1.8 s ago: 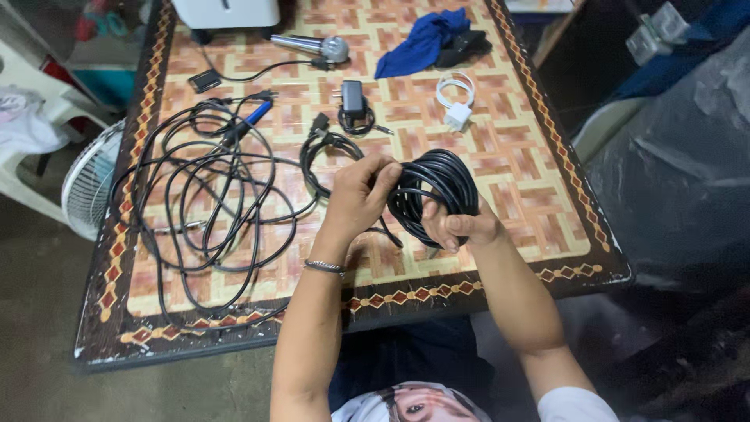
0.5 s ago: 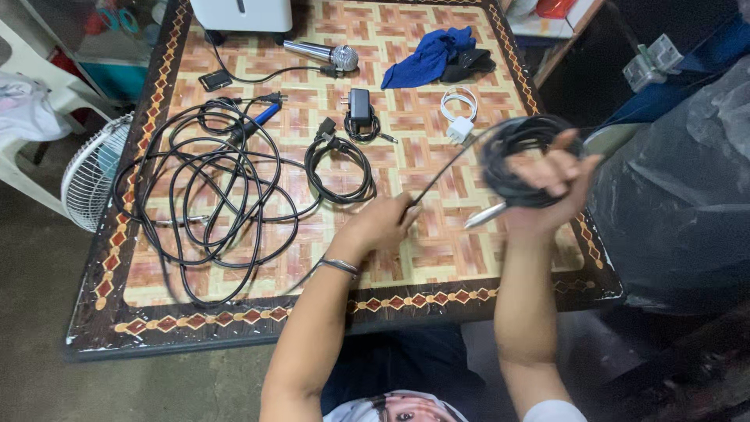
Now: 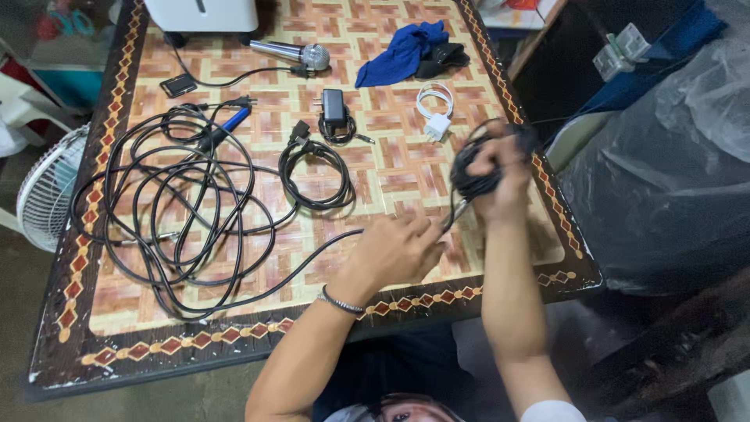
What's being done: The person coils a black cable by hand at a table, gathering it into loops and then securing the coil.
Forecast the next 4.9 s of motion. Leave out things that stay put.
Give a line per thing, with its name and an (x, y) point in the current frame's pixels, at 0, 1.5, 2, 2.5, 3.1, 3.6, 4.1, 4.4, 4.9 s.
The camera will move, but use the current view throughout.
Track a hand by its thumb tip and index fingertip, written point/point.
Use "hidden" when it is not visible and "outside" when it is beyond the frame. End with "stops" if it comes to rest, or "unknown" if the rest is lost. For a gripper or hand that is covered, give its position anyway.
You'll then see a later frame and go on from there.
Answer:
long black microphone cable: (487, 161) (475, 179) (487, 159) (450, 164) (396, 214) (469, 198) (506, 176) (517, 161) (485, 158)
coiled black power cord: (316, 172) (316, 172) (316, 172) (316, 172) (316, 172) (316, 172) (284, 196) (294, 211) (294, 211)
left hand: (440, 243)/(436, 221) (384, 187)/(373, 187) (412, 226)/(409, 212) (414, 230)/(412, 220) (390, 210)/(360, 191) (385, 192)/(378, 187) (372, 182)/(377, 159) (429, 222)/(427, 209) (420, 220)/(417, 212)
right hand: (514, 142)/(495, 128) (522, 186)/(507, 185) (520, 150)/(503, 140) (416, 175)/(425, 157) (418, 264)/(387, 228) (523, 216)/(488, 182) (592, 185)/(559, 168) (595, 163)/(556, 150) (512, 144)/(496, 128)

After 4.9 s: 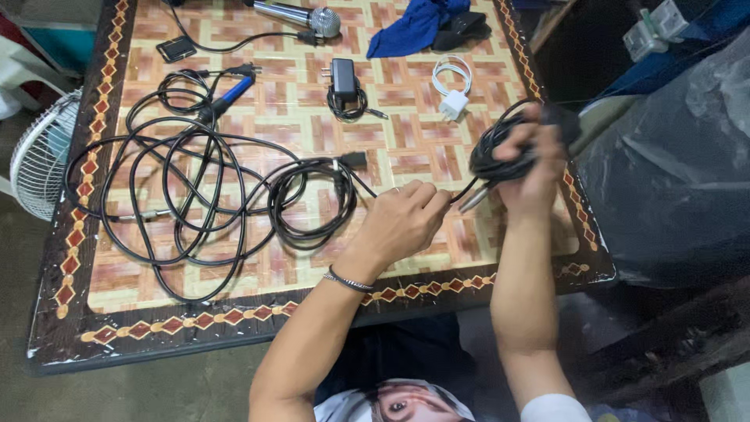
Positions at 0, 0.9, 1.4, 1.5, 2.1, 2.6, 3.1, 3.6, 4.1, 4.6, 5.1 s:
long black microphone cable: (520, 144) (449, 173) (501, 145) (507, 142) (536, 149) (498, 151) (456, 169) (446, 205) (514, 174) (539, 146) (438, 174)
coiled black power cord: (312, 202) (312, 202) (320, 220) (317, 219) (466, 174) (501, 178) stops
left hand: (446, 208)/(443, 200) (366, 158)/(352, 136) (378, 220)/(348, 197) (368, 213)/(348, 196) (441, 212)/(452, 197) (442, 221)/(441, 211) (413, 176)/(408, 153) (406, 177)/(405, 166) (412, 180)/(409, 169) (440, 213)/(423, 213) (453, 221)/(435, 209)
right hand: (550, 131)/(532, 111) (468, 191)/(441, 174) (557, 126)/(520, 125) (580, 126)/(541, 127) (583, 167)/(544, 146) (517, 165)/(497, 143) (456, 207)/(443, 166) (470, 248)/(431, 185) (597, 177)/(563, 174) (592, 134)/(567, 125) (427, 186)/(418, 172)

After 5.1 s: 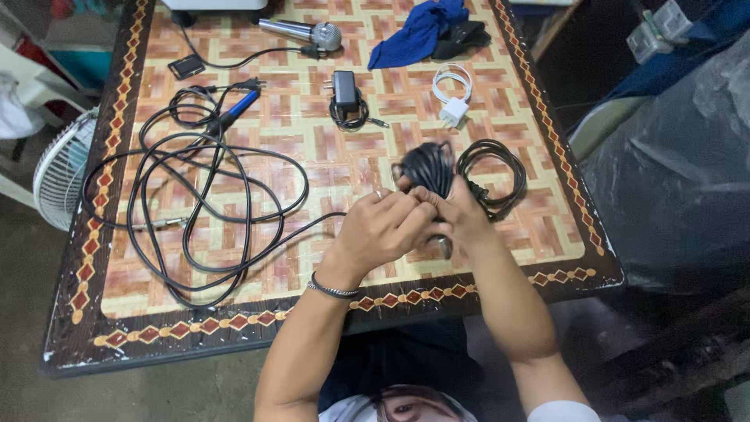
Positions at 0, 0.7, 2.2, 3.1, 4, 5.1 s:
long black microphone cable: (427, 178) (408, 211) (518, 147) (397, 191) (426, 205) (504, 156)
left hand: (441, 224)/(422, 212) (422, 203)/(394, 185) (419, 215)/(404, 210) (427, 231)/(396, 218) (415, 207)/(388, 184) (404, 202)/(386, 208)
right hand: (417, 191)/(408, 177) (444, 192)/(389, 206) (579, 137)/(559, 136) (432, 204)/(388, 199) (457, 232)/(423, 199) (572, 155)/(546, 142)

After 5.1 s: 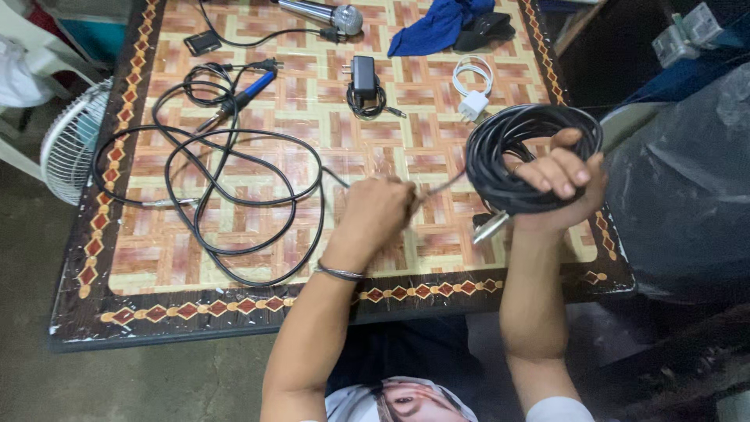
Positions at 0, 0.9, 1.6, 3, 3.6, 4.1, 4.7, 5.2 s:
long black microphone cable: (530, 157) (488, 164) (422, 229) (539, 153) (489, 160) (432, 184) (447, 220) (554, 174)
left hand: (422, 196)/(403, 201) (450, 230)/(453, 217) (449, 228)/(422, 193) (443, 238)/(444, 210) (445, 216)/(442, 208) (463, 218)/(455, 209) (439, 210)/(407, 184) (424, 174)/(416, 170)
right hand: (601, 161)/(576, 146) (510, 148)/(494, 136) (422, 244)/(396, 245) (590, 144)/(572, 134) (461, 171)/(461, 160) (451, 178)/(426, 206) (456, 271)/(441, 200) (650, 204)/(616, 181)

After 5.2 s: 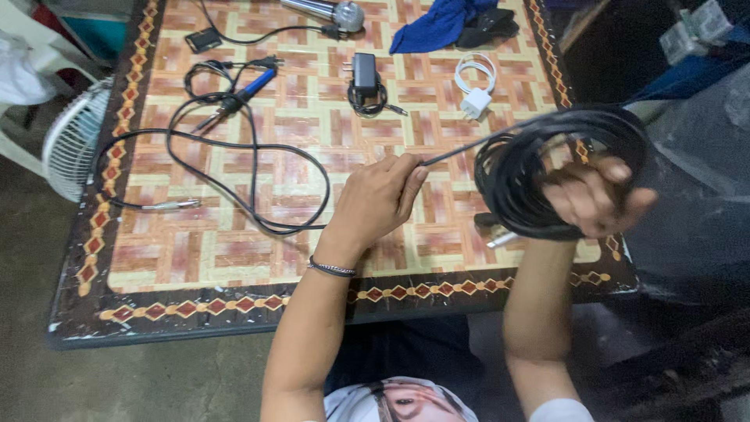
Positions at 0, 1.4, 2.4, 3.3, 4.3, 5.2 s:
long black microphone cable: (555, 171) (431, 193) (562, 193) (570, 157) (448, 216) (598, 169)
blue soldering iron with cord: (243, 94) (243, 94) (324, 143) (334, 145) (334, 145) (315, 187)
left hand: (423, 172)/(415, 167) (456, 232)/(437, 204) (425, 180)/(402, 182) (477, 238)/(466, 227) (437, 204)/(406, 183) (432, 197)/(414, 199)
right hand: (654, 200)/(619, 178) (469, 198)/(420, 201) (626, 229)/(599, 194) (636, 144)/(593, 125) (461, 279)/(426, 236) (696, 206)/(658, 169)

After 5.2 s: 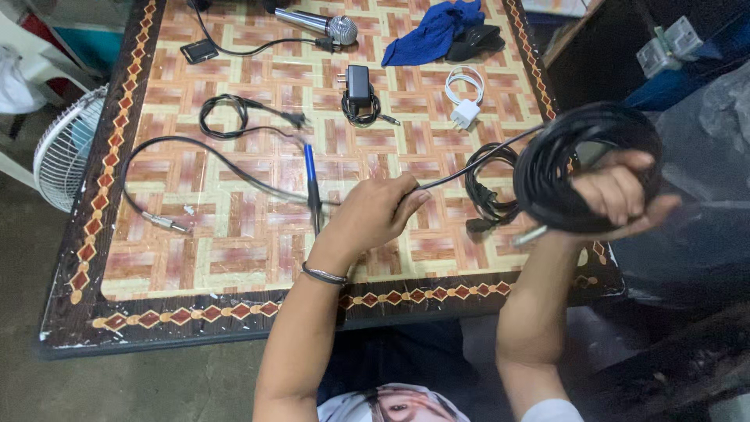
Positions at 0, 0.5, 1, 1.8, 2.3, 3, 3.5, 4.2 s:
long black microphone cable: (585, 168) (497, 164) (515, 151) (453, 204) (541, 196) (548, 160) (446, 191) (443, 212)
blue soldering iron with cord: (313, 188) (337, 192) (323, 211) (302, 209) (332, 202) (381, 201) stops
left hand: (427, 197)/(409, 199) (460, 230)/(452, 223) (448, 244)/(453, 220) (418, 189)/(385, 171) (422, 174)/(407, 179) (473, 241)/(468, 232) (463, 239)/(438, 213) (423, 185)/(422, 167)
right hand: (680, 202)/(642, 168) (513, 164)/(486, 141) (451, 170)/(474, 152) (479, 232)/(447, 183) (670, 227)/(626, 171) (588, 155)/(563, 128) (460, 208)/(432, 176) (463, 263)/(436, 183)

